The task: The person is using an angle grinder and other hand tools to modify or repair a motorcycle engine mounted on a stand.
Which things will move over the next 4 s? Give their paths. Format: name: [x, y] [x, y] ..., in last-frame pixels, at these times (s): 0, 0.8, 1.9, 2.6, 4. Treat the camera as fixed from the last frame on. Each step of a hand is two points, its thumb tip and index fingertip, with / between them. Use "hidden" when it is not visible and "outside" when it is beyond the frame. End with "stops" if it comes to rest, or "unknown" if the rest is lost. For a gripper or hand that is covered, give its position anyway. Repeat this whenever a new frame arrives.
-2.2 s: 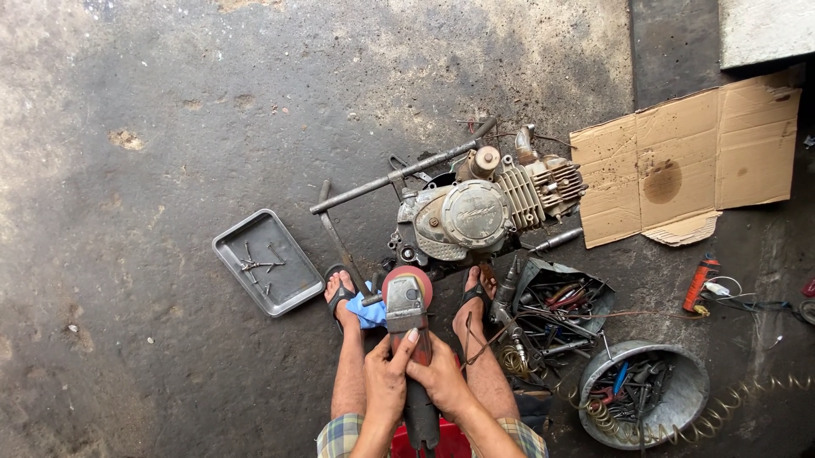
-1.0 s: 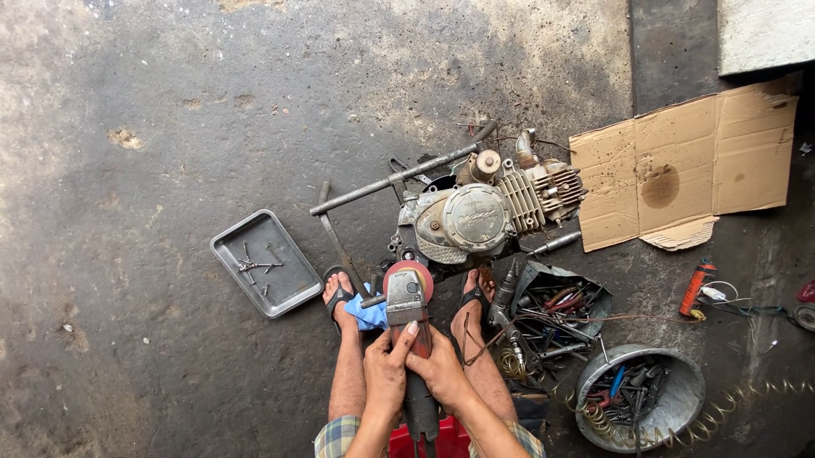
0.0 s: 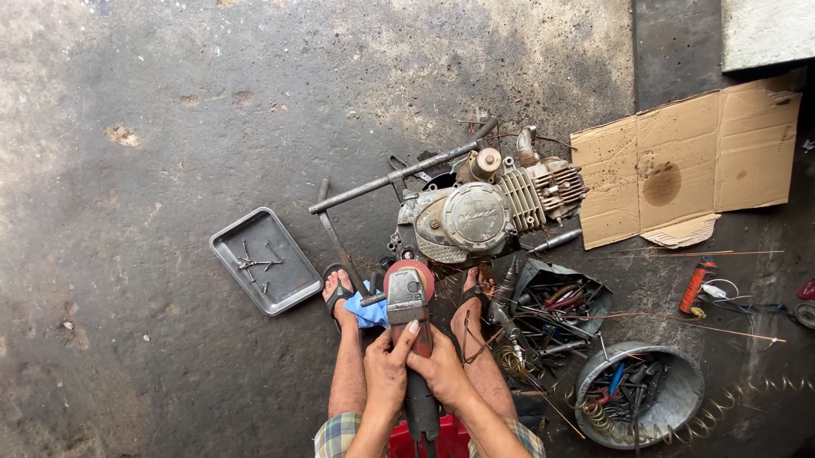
angle grinder with red disc: [414, 336] [413, 335] [414, 336] [415, 336] [493, 372]
left hand: [412, 328]/[415, 327] [411, 326]/[416, 327] [412, 328]/[416, 329] [414, 326]/[418, 327] [392, 293]/[386, 284]
right hand: [402, 351]/[402, 330] [400, 350]/[402, 331] [402, 350]/[403, 330] [403, 349]/[404, 330] [477, 399]/[477, 368]

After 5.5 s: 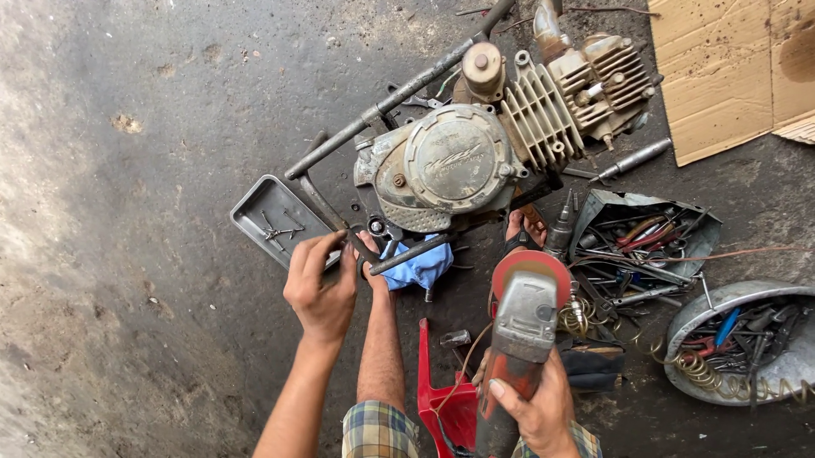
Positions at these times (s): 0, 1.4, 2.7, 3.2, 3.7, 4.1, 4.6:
angle grinder with red disc: [520, 346] [383, 316] [371, 309] stops
left hand: [353, 249]/[346, 237] [356, 331]/[385, 326] [356, 324]/[384, 321] stops
right hand: [497, 381]/[506, 339] [386, 356]/[400, 328] [361, 349]/[381, 319] [364, 350]/[381, 311] [362, 348]/[386, 301] [350, 347]/[381, 290] [353, 344]/[385, 291]

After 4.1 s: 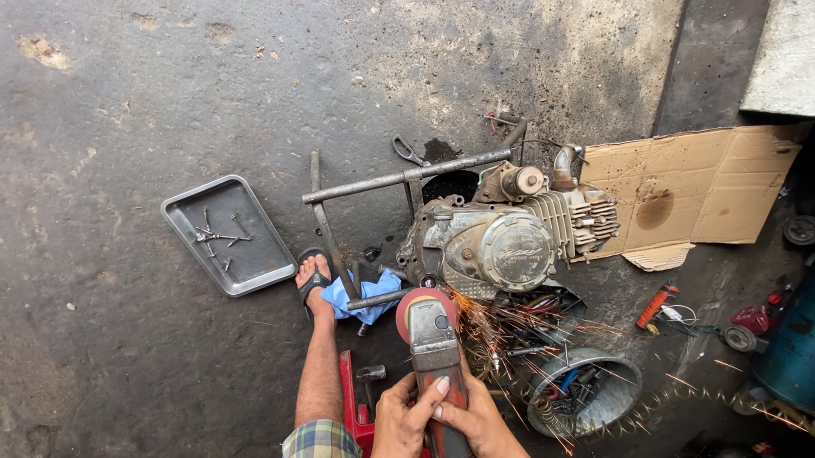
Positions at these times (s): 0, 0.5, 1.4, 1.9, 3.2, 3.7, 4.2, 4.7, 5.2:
angle grinder with red disc: [436, 363] [436, 361] [441, 362] [441, 361] [453, 374] [435, 368] stops
left hand: [438, 380]/[438, 378] [440, 380]/[442, 377] [444, 381]/[447, 377] [444, 379]/[448, 378] [445, 403]/[454, 380] [420, 397]/[423, 365] [410, 395]/[420, 369] [412, 395]/[422, 373] [409, 392]/[418, 377]
right hand: [436, 405]/[435, 346] [437, 402]/[437, 346] [440, 403]/[436, 348] [439, 402]/[433, 359] [442, 424]/[447, 376] [430, 398]/[444, 361] [431, 393]/[448, 362] stops

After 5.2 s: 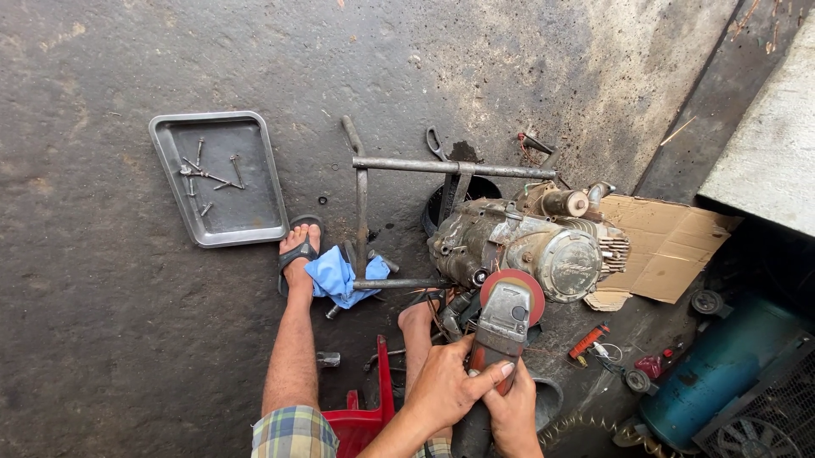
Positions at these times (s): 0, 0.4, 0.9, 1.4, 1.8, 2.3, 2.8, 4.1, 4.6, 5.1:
angle grinder with red disc: [497, 350] [500, 348] [514, 335] [509, 335] [507, 333] [504, 331] [503, 331] [505, 333] [501, 329] [507, 321]
left hand: [505, 366]/[492, 356] [504, 363]/[495, 353] [498, 352]/[496, 339] [489, 350]/[492, 337] [487, 349]/[490, 337] [483, 346]/[489, 334] [481, 347]/[486, 334] [486, 347]/[488, 343] [481, 342]/[488, 337] [457, 331]/[468, 333]
right hand: [479, 376]/[489, 348] [481, 375]/[494, 348] [510, 377]/[522, 348] [504, 375]/[517, 345] [502, 375]/[514, 346] [501, 375]/[513, 348] [499, 371]/[512, 343] [499, 371]/[513, 346] [498, 368]/[510, 341] [527, 366]/[538, 343]

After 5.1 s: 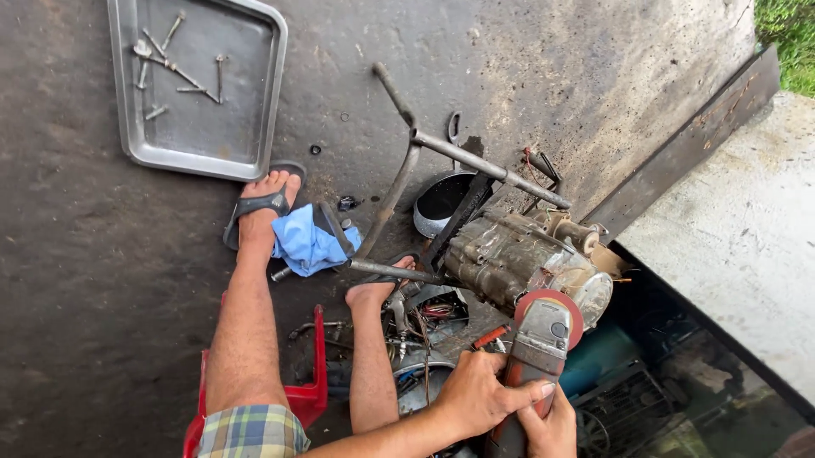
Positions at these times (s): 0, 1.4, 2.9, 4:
left hand: [540, 387]/[526, 381] [536, 374]/[522, 379] [545, 378]/[526, 379] [549, 380]/[503, 385]
right hand: [518, 398]/[527, 377] [533, 395]/[539, 376] stops

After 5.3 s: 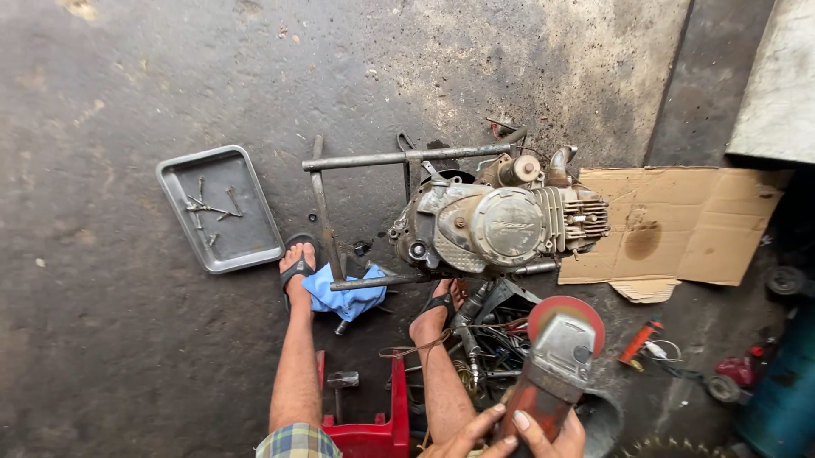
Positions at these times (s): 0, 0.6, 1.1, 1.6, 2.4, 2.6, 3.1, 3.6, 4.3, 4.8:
angle grinder with red disc: [550, 379] [655, 385] [605, 394] [562, 404] [549, 366] [543, 349] [499, 315] [498, 308] [467, 305] [450, 309]
left hand: [309, 248]/[305, 244] [361, 253]/[361, 244] [446, 242]/[474, 223] [456, 245]/[465, 234] [466, 352]/[467, 341] [417, 358]/[412, 349] [300, 244]/[296, 248] [333, 270]/[334, 272] [421, 340]/[434, 334] [407, 325]/[430, 317]
right hand: [524, 418]/[527, 388] [513, 343]/[516, 333] [465, 271]/[466, 280] [464, 275]/[466, 281] unknown

